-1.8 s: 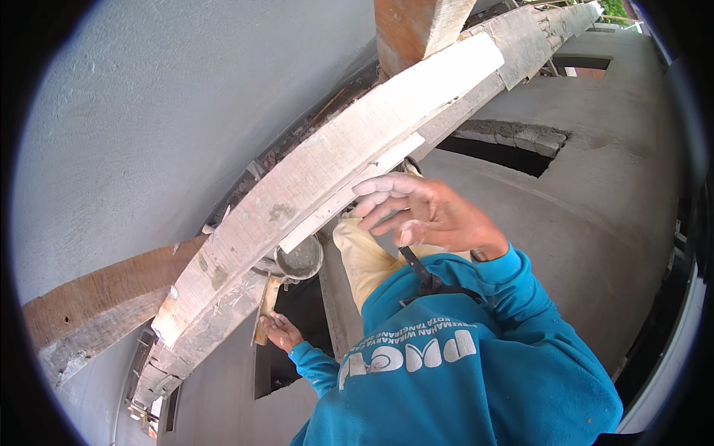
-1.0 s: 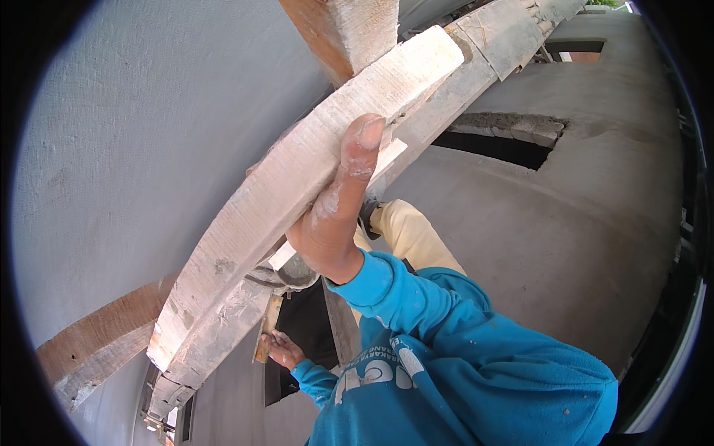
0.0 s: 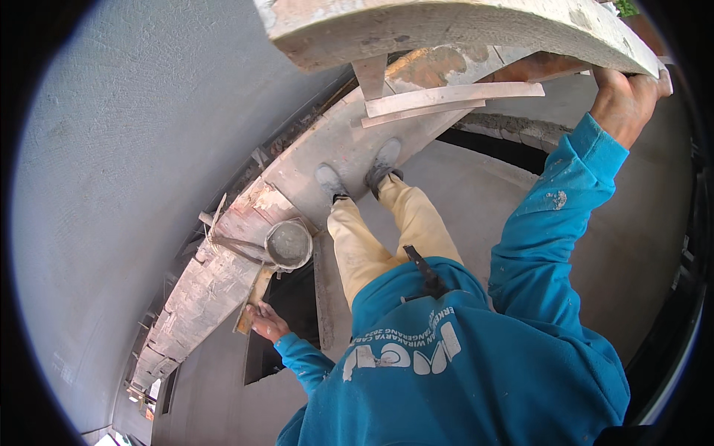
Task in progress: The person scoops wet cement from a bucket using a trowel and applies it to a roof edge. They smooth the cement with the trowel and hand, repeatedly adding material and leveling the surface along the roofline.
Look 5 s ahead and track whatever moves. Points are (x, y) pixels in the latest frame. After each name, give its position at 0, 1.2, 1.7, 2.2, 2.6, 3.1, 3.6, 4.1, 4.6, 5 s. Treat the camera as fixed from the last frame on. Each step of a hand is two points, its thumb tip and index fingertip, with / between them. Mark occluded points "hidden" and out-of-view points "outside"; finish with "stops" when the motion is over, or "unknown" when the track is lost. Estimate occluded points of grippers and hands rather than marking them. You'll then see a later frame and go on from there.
wooden ladder: (446, 95) (494, 51) (482, 63) stops
wooden plastering trowel: (253, 299) (303, 293) (311, 278) (315, 321) (315, 329) (297, 314) (325, 179) (471, 154) (519, 166) (529, 169)
white bucket of cement: (289, 244) (289, 244) (289, 244) (289, 244) (287, 246) (291, 208) (372, 137) (437, 138) (485, 141) (501, 146)
left hand: (247, 309)/(248, 304) (300, 303)/(299, 305) (307, 291)/(308, 287) (311, 335)/(308, 329) (311, 343)/(309, 338) (294, 329)/(291, 323) (320, 205)/(311, 193) (460, 174)/(459, 168) outside outside

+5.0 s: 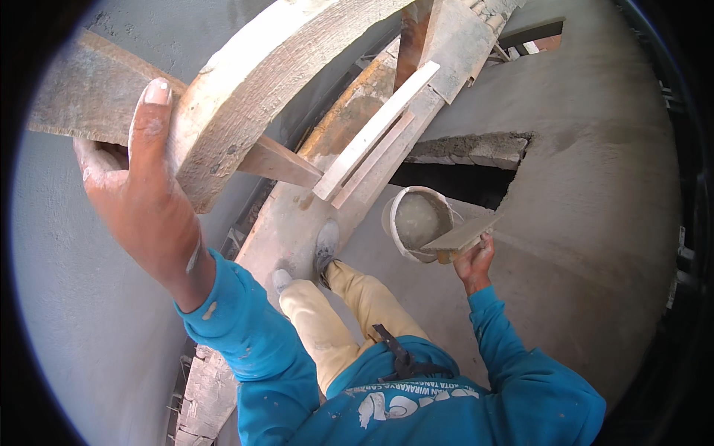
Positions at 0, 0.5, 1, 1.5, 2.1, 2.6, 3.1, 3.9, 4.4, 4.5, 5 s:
wooden plastering trowel: (460, 236) (470, 235) (480, 193) (496, 143) (515, 109) (509, 104) (493, 95) (520, 84) (565, 45) (566, 41) (550, 45)
white bucket of cement: (419, 223) (428, 228) (437, 196) (451, 143) (468, 109) (465, 108) (460, 111) (483, 91) (529, 41) (529, 36) (504, 38)
left hand: (162, 80)/(129, 88) (157, 95)/(130, 115) (163, 124)/(135, 141) unknown
right hand: (485, 233)/(471, 220) (492, 230)/(473, 227) (497, 194)/(478, 193) (510, 143)/(494, 144) (518, 108)/(502, 112) (518, 101)/(496, 105) (514, 100)/(491, 107) (542, 91)/(522, 96) (588, 55)/(569, 59) (589, 50)/(572, 55) (574, 53)/(553, 55)

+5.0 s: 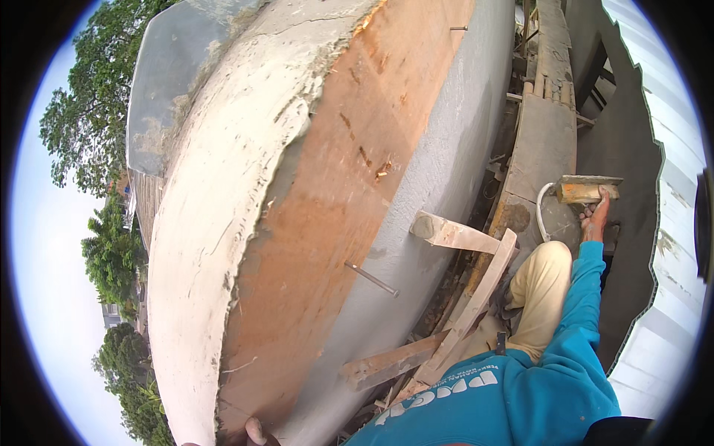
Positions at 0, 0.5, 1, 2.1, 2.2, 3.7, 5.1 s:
wooden plastering trowel: (589, 188) (586, 190) (587, 202) (560, 175) (560, 172) hidden hidden
left hand: (271, 423)/(197, 445) (258, 437)/outside unknown
right hand: (603, 187)/(594, 189) (600, 192)/(590, 193) (600, 202)/(593, 201) (580, 172)/(572, 176) (579, 168)/(572, 171) unknown

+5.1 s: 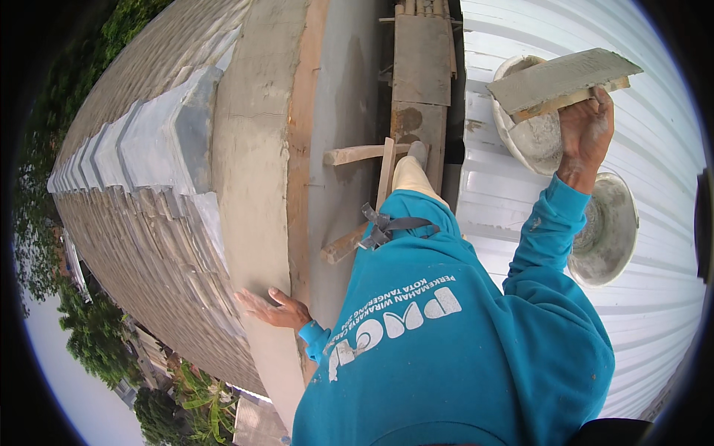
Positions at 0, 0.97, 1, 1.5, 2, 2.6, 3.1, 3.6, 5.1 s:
wooden plastering trowel: (563, 83) (604, 102) (607, 102) (596, 118) (597, 130) (605, 130) (632, 156) (562, 158) (550, 148)
left hand: (269, 290)/(243, 289) (278, 281)/(247, 288) (277, 281)/(246, 288) (275, 281)/(245, 286) (271, 285)/(244, 289) (264, 293)/(239, 290) (257, 249)/(209, 230) (460, 129)/(442, 93) (299, 177)/(246, 158)
right hand: (600, 84)/(584, 69) (623, 112)/(615, 99) (624, 113)/(615, 101) (614, 130)/(605, 119) (613, 143)/(609, 136) (617, 131)/(618, 133) (639, 163)/(637, 154) (577, 165)/(569, 149) (571, 150)/(566, 136)

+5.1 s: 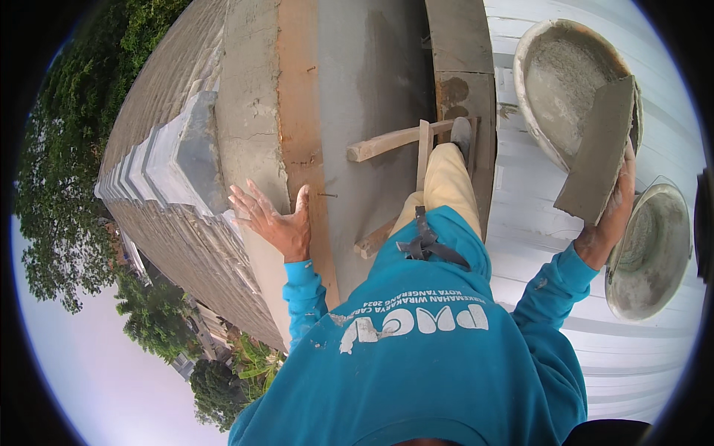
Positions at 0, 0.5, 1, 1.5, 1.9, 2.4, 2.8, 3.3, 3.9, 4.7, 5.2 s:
wooden plastering trowel: (599, 151) (601, 137) (586, 118) (607, 131) (607, 137) (598, 129) (590, 122) (581, 111) (583, 120) (586, 107) (607, 147)
left hand: (308, 188)/(248, 179) (311, 180)/(251, 171) (312, 180)/(253, 172) (315, 181)/(252, 174) (307, 173)/(242, 174) (541, 124)/(516, 90) (540, 128)/(523, 91) (538, 135)/(522, 89) (536, 131)/(517, 85) (533, 132)/(512, 84) (527, 129)/(505, 92)
right hand: (625, 158)/(620, 134) (625, 150)/(617, 119) (614, 125)/(601, 96) (627, 137)/(613, 117) (616, 132)/(617, 118) (615, 128)/(608, 112) (607, 127)/(597, 110) (595, 120)/(583, 102) (597, 124)/(586, 107) (599, 130)/(587, 106) (607, 164)/(606, 144)

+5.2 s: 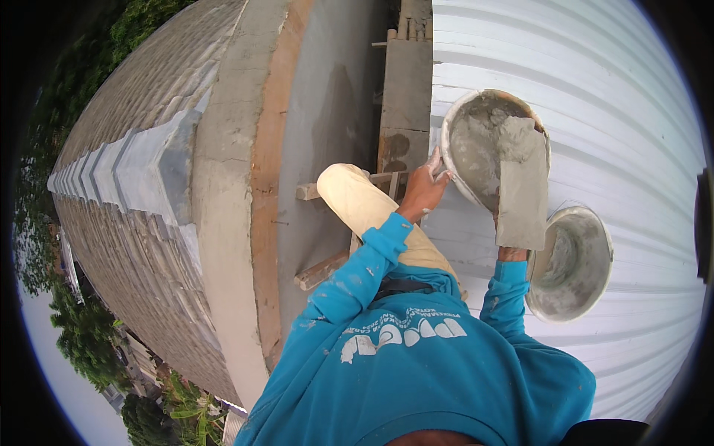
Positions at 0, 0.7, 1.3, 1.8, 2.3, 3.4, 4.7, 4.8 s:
wooden plastering trowel: (522, 186) (525, 185) (524, 173) (343, 45) (281, 27) (297, 69) (259, 72) (249, 89)
left hand: (449, 175)/(435, 146) (315, 196)/(302, 183) (277, 254)/(273, 248) (267, 287)/(269, 281) (275, 290)/(270, 281) (273, 285)/(274, 281) (281, 285)/(275, 276) (280, 283)/(274, 275)
right hand: (521, 199)/(522, 184) (535, 197)/(522, 175) (527, 175)/(520, 157) (367, 43)/(352, 33) (280, 21)/(270, 12) (319, 72)/(300, 56) (255, 74)/(257, 58) (251, 91)/(250, 71)

